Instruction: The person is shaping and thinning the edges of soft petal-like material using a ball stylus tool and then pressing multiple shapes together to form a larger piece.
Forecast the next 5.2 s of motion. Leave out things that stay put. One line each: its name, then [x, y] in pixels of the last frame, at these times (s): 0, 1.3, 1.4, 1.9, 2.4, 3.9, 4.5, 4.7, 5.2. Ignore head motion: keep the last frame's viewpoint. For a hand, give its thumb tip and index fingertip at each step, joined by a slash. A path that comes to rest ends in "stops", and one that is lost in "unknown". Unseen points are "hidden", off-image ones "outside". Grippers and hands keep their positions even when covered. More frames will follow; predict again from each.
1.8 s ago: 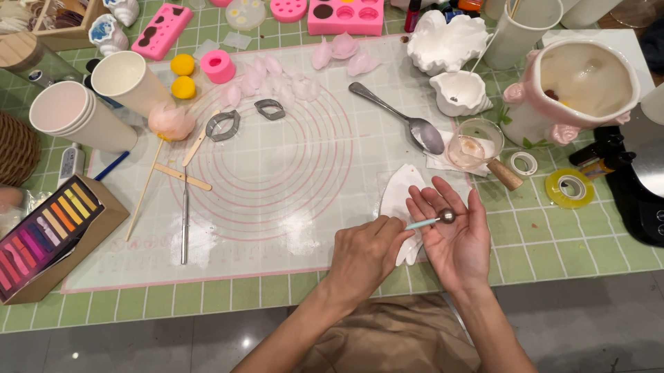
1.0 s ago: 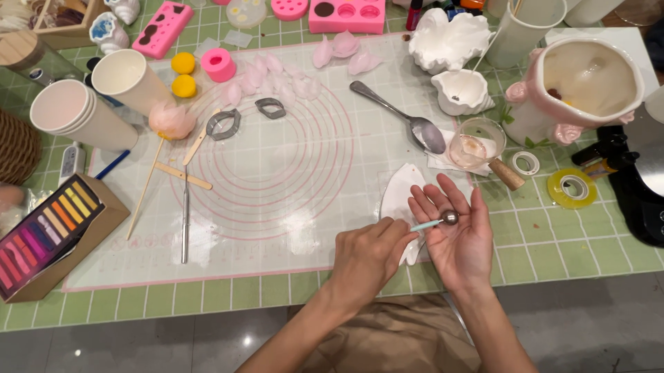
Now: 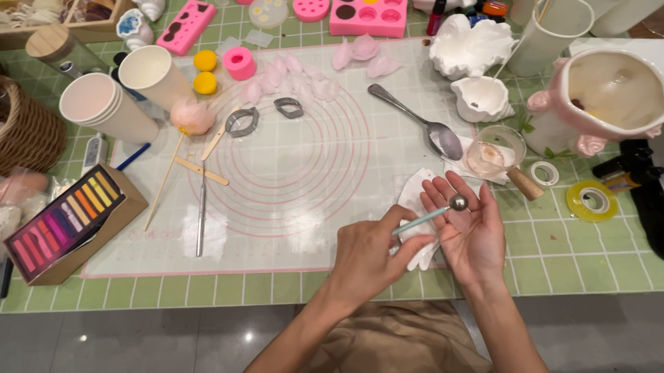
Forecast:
teal ball stylus tool: [420, 221] [407, 227] [407, 225] [350, 207] [359, 218] stops
thin pale pink petal: [459, 218] [442, 218] [443, 217] [445, 216] [417, 222] [409, 229] [409, 235] stops
left hand: [428, 238]/[413, 221] [408, 231]/[396, 234] [408, 230]/[393, 238] [355, 208]/[349, 207] [411, 219]/[402, 218] [402, 230]/[405, 219] [407, 233]/[408, 225] [404, 231]/[405, 227] [403, 240]/[409, 230]
right hand: [487, 187]/[449, 175] [473, 188]/[435, 180] [472, 188]/[436, 181] [448, 206]/[431, 175] [427, 223]/[416, 183] [423, 237]/[403, 232] [424, 238]/[404, 242] [424, 239]/[405, 242] [425, 241]/[404, 249]

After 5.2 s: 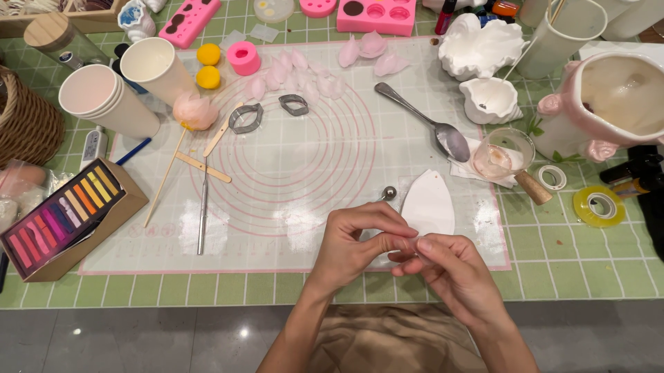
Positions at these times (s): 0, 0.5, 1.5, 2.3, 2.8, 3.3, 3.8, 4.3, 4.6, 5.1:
thin pale pink petal: [412, 242] [412, 240] [409, 232] [398, 204] [313, 73] [316, 50] [292, 56] stops
white leaf-shaped veiner half with a small hole: [427, 216] [427, 216] [427, 216] [427, 216] [427, 216] [424, 216] [427, 214] [348, 221] [318, 219] [322, 219]
left hand: [405, 242]/[411, 232] [402, 237]/[408, 231] [398, 224]/[401, 219] [389, 192]/[391, 191] [307, 59]/[304, 66] [318, 41]/[310, 42] [291, 107]/[291, 100] [295, 138]/[307, 133] [294, 147]/[304, 136] [287, 149]/[301, 136]
right hand: [427, 243]/[405, 250] [423, 246]/[402, 251] [416, 246]/[404, 231] [398, 221]/[397, 196] [439, 219]/[451, 188] [419, 249]/[457, 193] [409, 236]/[454, 185] [356, 224]/[363, 184] [323, 224]/[331, 183] [398, 228]/[403, 192]

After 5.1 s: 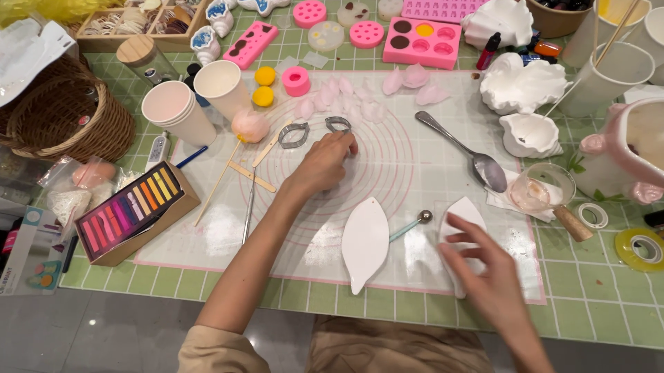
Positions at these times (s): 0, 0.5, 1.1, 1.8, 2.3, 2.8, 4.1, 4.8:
flat pale pink petal: [352, 154] [353, 166] [452, 227] [472, 245] [469, 249] [466, 248] hidden hidden
white leaf-shaped veiner half with a small hole: [365, 242] [365, 242] [365, 242] [365, 242] [365, 242] [365, 242] [460, 239] [462, 239]
left hand: [334, 168]/[348, 157] [349, 167]/[349, 161] [448, 219]/[444, 217] [452, 273]/[459, 267] [451, 279]/[462, 264] [448, 279]/[462, 262] [462, 240]/[442, 203] [467, 235]/[445, 201]
right hand: [439, 254]/[445, 220] [509, 250]/[513, 221] [507, 254]/[509, 234] [500, 270]/[499, 248] [475, 280]/[471, 256] [474, 278]/[471, 257] [507, 252]/[497, 239] [478, 244]/[482, 233]

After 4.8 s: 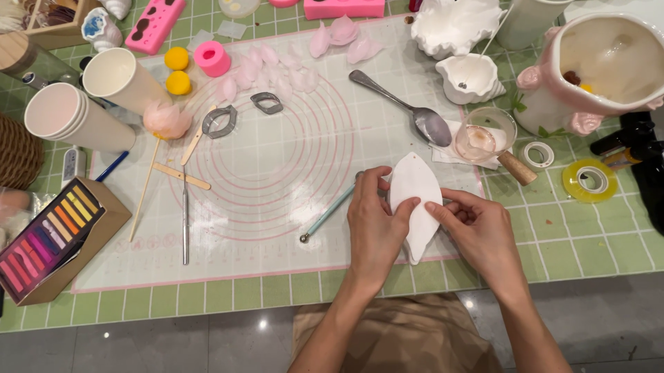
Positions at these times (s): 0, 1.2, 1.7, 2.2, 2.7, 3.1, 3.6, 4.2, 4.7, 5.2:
white leaf-shaped veiner half with a small hole: [416, 204] [610, 130] [599, 147] [581, 151] [483, 178] [446, 185] [427, 191] [421, 202] stops
left hand: [415, 202]/[388, 170] [378, 232]/[381, 213] [401, 221]/[412, 198] [400, 224]/[414, 203] [400, 226]/[416, 205] [400, 227]/[416, 208] [411, 201]/[391, 164] [408, 214]/[395, 178] [408, 213]/[395, 193] [402, 253]/[411, 234]
right hand: [431, 207]/[436, 193] [619, 143]/[609, 166] [620, 152]/[604, 163] [605, 156]/[592, 176] [516, 179]/[504, 162] [473, 189]/[468, 174] [450, 194]/[449, 177] [437, 206]/[445, 190] [435, 207]/[449, 186] [437, 253]/[428, 235]

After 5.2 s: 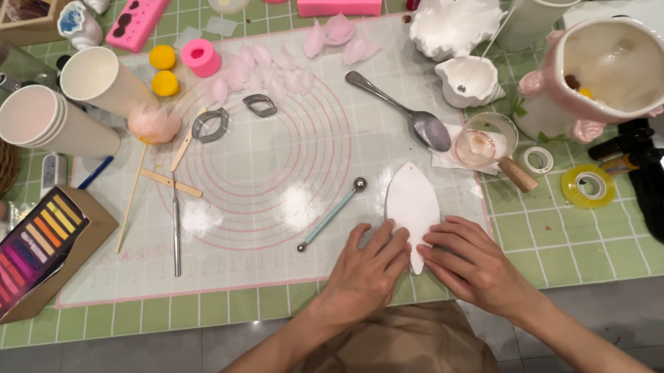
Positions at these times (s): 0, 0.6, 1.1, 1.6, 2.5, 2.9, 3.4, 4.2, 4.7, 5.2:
left hand: [397, 267]/[406, 248] [402, 269]/[413, 253] [412, 302]/[411, 248] [404, 316]/[411, 252] [416, 245]/[404, 240] [412, 244]/[401, 240] [407, 251]/[405, 247] [397, 246]/[403, 238] [402, 244]/[403, 234] [399, 242]/[397, 236]
right hand: [432, 267]/[423, 249] [435, 275]/[422, 253] [425, 312]/[425, 246] [435, 303]/[425, 247] [437, 253]/[428, 239] [419, 242]/[424, 232] [425, 247]/[434, 220] [418, 239]/[421, 221] [417, 235]/[429, 216] [414, 229]/[430, 223]

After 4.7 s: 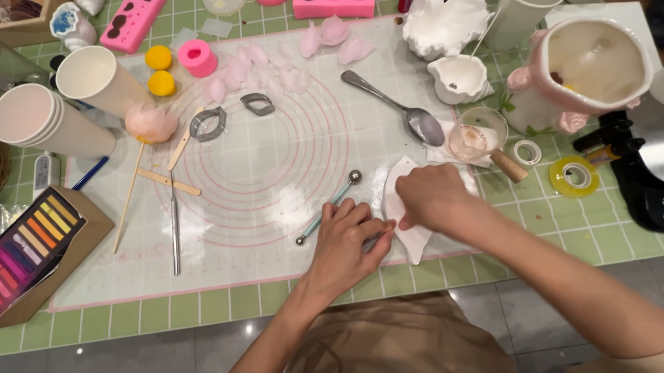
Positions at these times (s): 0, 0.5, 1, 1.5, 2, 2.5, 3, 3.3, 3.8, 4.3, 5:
right hand: [404, 229]/[415, 210] [401, 223]/[416, 217] [401, 221]/[417, 209] [401, 209]/[407, 205] [405, 215]/[424, 207] [411, 211]/[423, 193] [412, 215]/[420, 195] [410, 221]/[420, 202] [410, 227]/[419, 213] [408, 231]/[408, 221] [404, 237]/[412, 225]

